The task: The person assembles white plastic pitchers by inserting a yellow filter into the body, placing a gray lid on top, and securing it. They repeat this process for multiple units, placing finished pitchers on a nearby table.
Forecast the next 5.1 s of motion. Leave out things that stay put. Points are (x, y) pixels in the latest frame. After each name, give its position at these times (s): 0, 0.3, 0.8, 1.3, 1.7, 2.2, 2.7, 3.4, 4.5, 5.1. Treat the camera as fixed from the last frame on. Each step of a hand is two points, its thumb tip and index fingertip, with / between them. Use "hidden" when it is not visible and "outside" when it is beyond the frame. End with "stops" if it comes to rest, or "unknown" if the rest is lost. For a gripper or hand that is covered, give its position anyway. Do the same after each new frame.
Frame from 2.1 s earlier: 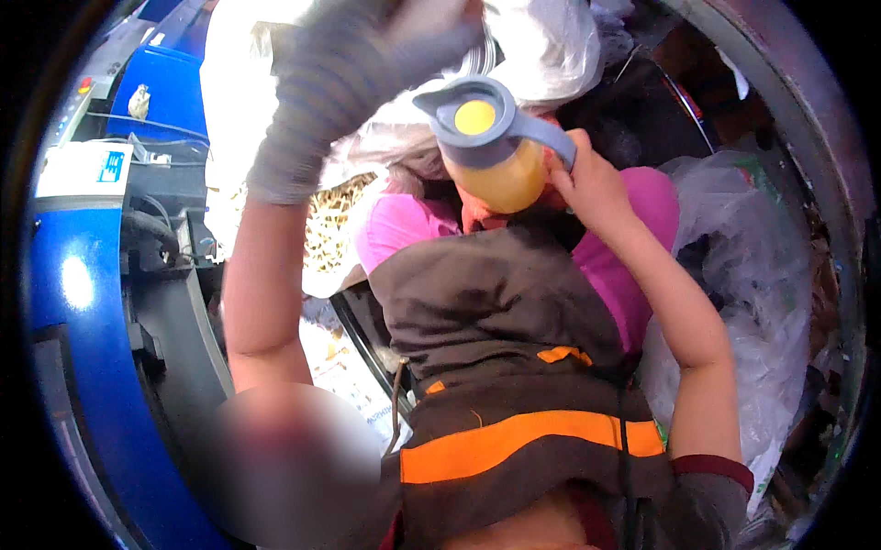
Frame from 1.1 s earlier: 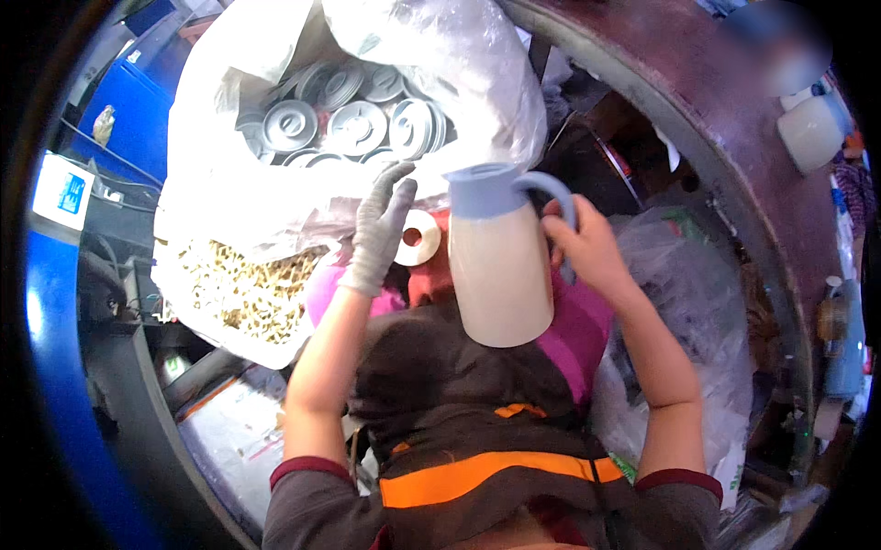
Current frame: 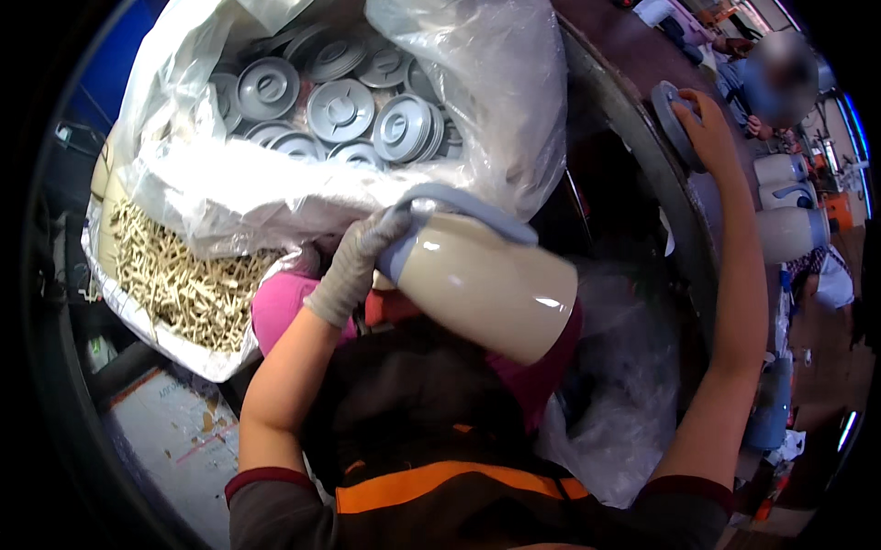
cream pitcher with gray handle: (475, 279) (460, 239) (458, 249) (455, 245) (445, 247) (442, 245) (449, 247) (474, 289) (490, 281) (770, 220)
white round tapping block: (384, 278) (384, 278) (384, 278) (384, 278) hidden hidden hidden hidden hidden (402, 267)
gray round base cap: (674, 124) (700, 159) (568, 270) (562, 249) (547, 263) (553, 284) (552, 273) (570, 304) (593, 294) (658, 222)
left hand: (402, 217)/(419, 215) (354, 197)/(372, 191) (351, 209)/(372, 207) (337, 212)/(355, 205) (347, 210)/(368, 206) (353, 214)/(382, 214) (337, 218)/(362, 208) (386, 224)/(411, 231) (387, 220)/(409, 218) (401, 218)/(412, 224)
right hand: (679, 104)/(682, 90) (701, 140)/(707, 131) (556, 294)/(577, 229) (555, 240)/(558, 213) (540, 260)/(556, 227) (549, 318)/(570, 258) (546, 292)/(559, 243) (593, 351)/(608, 282) (635, 281)/(627, 235) (791, 307)/(830, 296)

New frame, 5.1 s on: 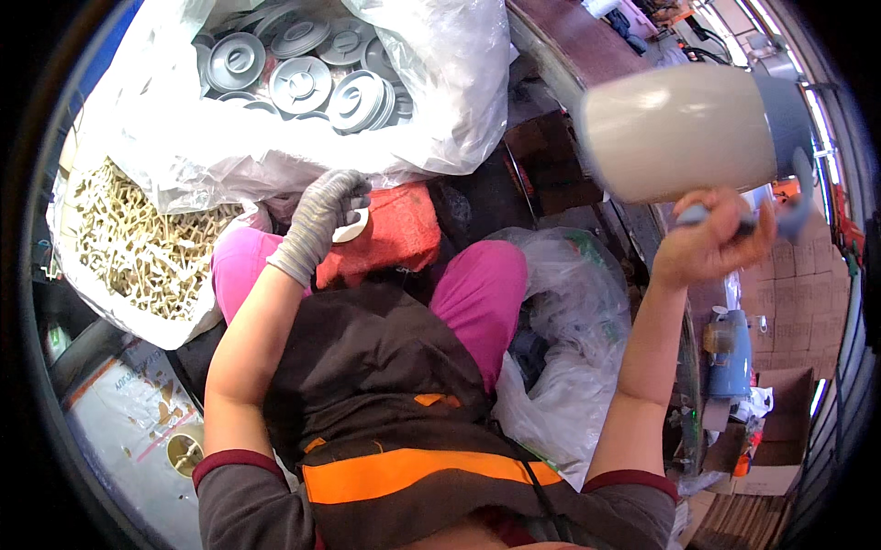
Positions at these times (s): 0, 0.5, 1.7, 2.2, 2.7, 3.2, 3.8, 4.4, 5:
cream pitcher body: (186, 451) hidden (190, 328) (386, 397) (380, 396) (364, 381) (398, 376) (404, 389) (370, 395)
gray pitcher top with spout and handle: hidden hidden hidden hidden hidden hidden (518, 350) (460, 283) (417, 243)
left hand: (349, 170)/(358, 178) (114, 286)/(115, 275) (157, 329)/(138, 269) (377, 362)/(364, 329) (283, 321)/(292, 320) (316, 320)/(330, 313) (377, 292)/(396, 291) (434, 306)/(445, 284) (321, 254)/(374, 271)

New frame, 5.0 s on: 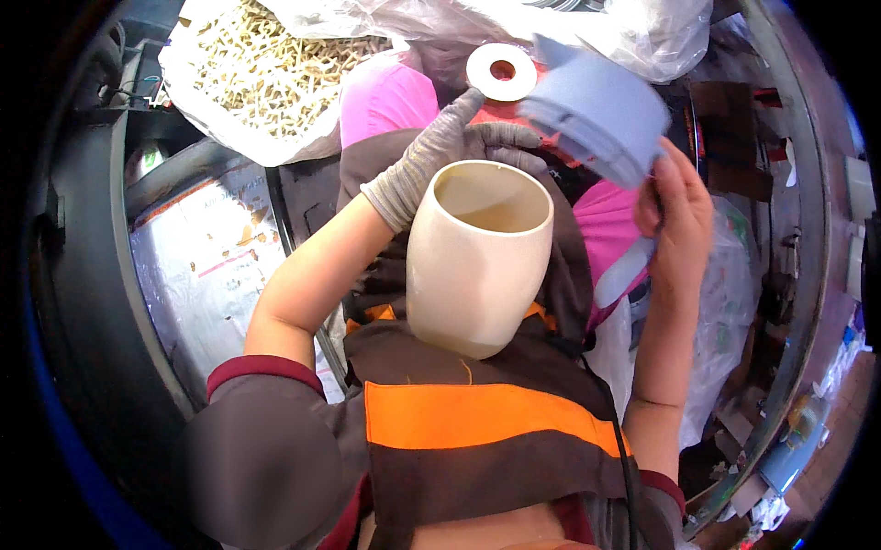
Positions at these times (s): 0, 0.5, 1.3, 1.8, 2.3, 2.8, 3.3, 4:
white round tapping block: (501, 73) (501, 73) (501, 73) (501, 73) (501, 73) (515, 75) outside hidden
cream pitcher body: (476, 261) (478, 260) (485, 265) (487, 272) (487, 284) (541, 261) (567, 98) (570, 102)
gray pitcher top with spout and handle: (595, 117) (521, 130) (519, 145) (518, 164) (516, 181) (605, 173) (584, 43) (576, 40)
left hand: (480, 86)/(535, 130) (450, 90)/(503, 106) (444, 99)/(510, 133) (463, 146)/(512, 159) (491, 191)/(516, 172) (530, 97)/(524, 43) outside unknown
right hand: (660, 164)/(646, 140) (597, 147)/(580, 133) (585, 156)/(572, 141) (577, 171)/(569, 151) (574, 183)/(564, 185) (671, 189)/(664, 217) (629, 81)/(625, 65) (620, 112)/(639, 96)

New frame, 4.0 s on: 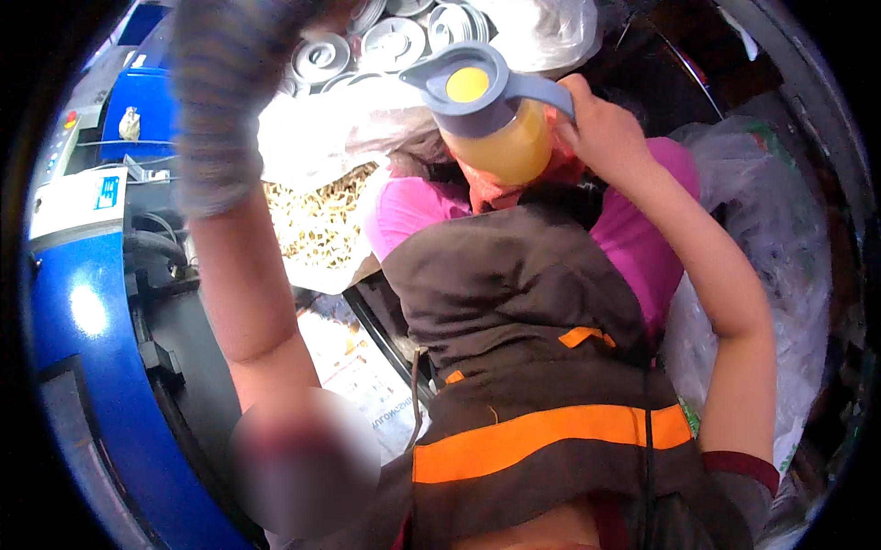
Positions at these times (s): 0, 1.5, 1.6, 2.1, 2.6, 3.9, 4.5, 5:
white round tapping block: (324, 11) (461, 144) stops
cream pitcher body: (504, 144) (483, 220) (482, 219) (493, 228) (486, 167) (481, 119) (498, 127) (513, 242)
gray pitcher top with spout and handle: (468, 89) (448, 167) (448, 167) (458, 174) (388, 149) (386, 155) (397, 156) (444, 136)
gray round base cap: hidden (445, 38) (449, 38) (439, 72) outside (578, 73) (572, 93) (553, 355)
stack of gray base caps: (457, 27) (448, 40) (450, 40) (436, 82) (444, 74) stops
left hand: outside (451, 130)/(465, 148) (452, 128)/(466, 147) (465, 154)/(472, 149) (363, 124)/(388, 108) (358, 130)/(380, 119) (376, 127)/(393, 120) (406, 117)/(437, 123)
right hand: (551, 120)/(556, 91) (443, 28)/(465, 11) (447, 25)/(470, 10) (454, 101)/(444, 76) outside (582, 15)/outside (555, 26)/(535, 4) (551, 107)/(536, 125)

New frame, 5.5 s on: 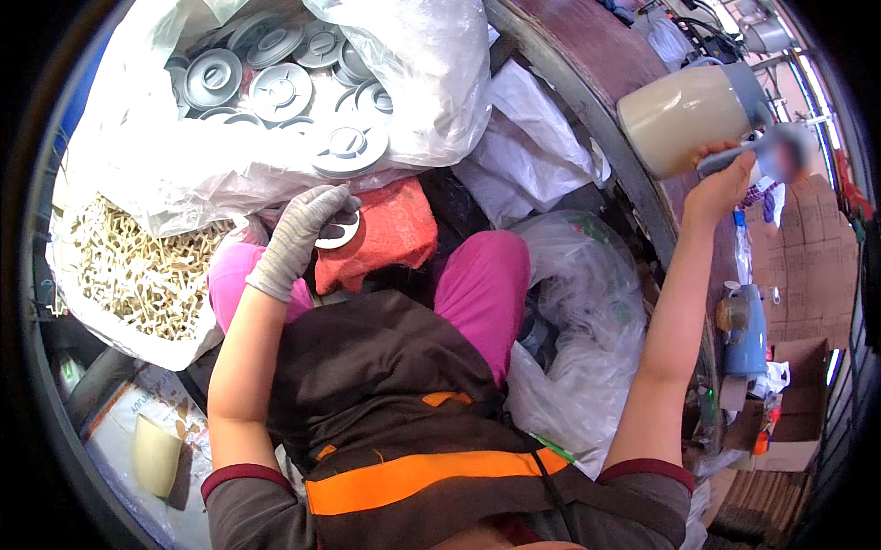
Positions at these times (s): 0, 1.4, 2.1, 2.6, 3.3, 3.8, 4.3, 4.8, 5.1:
cream pitcher body: (156, 455) (156, 455) (135, 453) (308, 275) (376, 383) (385, 408) (414, 379) (437, 380) (426, 382)
gray pitcher top with spout and handle: hidden hidden hidden hidden hidden hidden hidden (525, 333) (544, 319)
left hand: (340, 187)/(352, 200) (124, 355)/(115, 345) (124, 433)/(129, 441) (187, 386)/(157, 362) (369, 369)/(335, 368) (165, 307)/(179, 329) (318, 304)/(345, 306) (379, 318)/(395, 312) (395, 310)/(413, 310)
right hand: (752, 155)/(726, 143) (472, 189)/(469, 170) (398, 233)/(387, 221) (364, 270)/(348, 231) (417, 346)/(391, 272) (420, 395)/(420, 361) (480, 317)/(475, 303) (517, 344)/(523, 345) (552, 315)/(556, 321)

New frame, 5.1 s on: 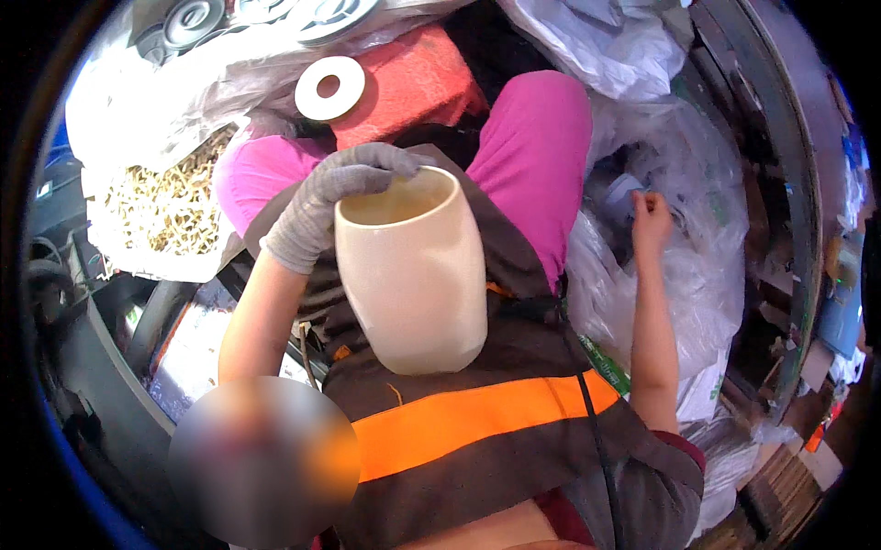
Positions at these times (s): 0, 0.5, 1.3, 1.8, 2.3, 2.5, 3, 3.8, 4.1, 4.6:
white round tapping block: (330, 88) (330, 88) (330, 88) (330, 88) (330, 88) (330, 88) (332, 85) outside outside (343, 47)
cream pitcher body: (412, 271) (437, 287) (422, 282) (432, 283) (435, 298) (428, 303) (441, 294) (390, 87) (397, 86) (386, 87)
gray pitcher top with spout and handle: (626, 197) (430, 199) (412, 145) (409, 168) (420, 188) (411, 197) (433, 182) (370, 22) (393, 18) (355, 18)
left hand: (382, 174)/(411, 172) (454, 175)/(493, 120) (281, 157)/(402, 139) (288, 162)/(403, 139) (363, 222)/(417, 164) (356, 230)/(414, 170) (347, 110)/(352, 86) (318, 11)/outside (367, 23)/outside unknown
right hand: (636, 193)/(640, 202) (467, 185)/(482, 150) (500, 127)/(468, 111) (471, 141)/(451, 122) (476, 158)/(452, 132) (467, 169)/(444, 156) (499, 151)/(519, 181) (422, 22)/(427, 13) (460, 38)/(473, 17) (464, 44)/(480, 20)

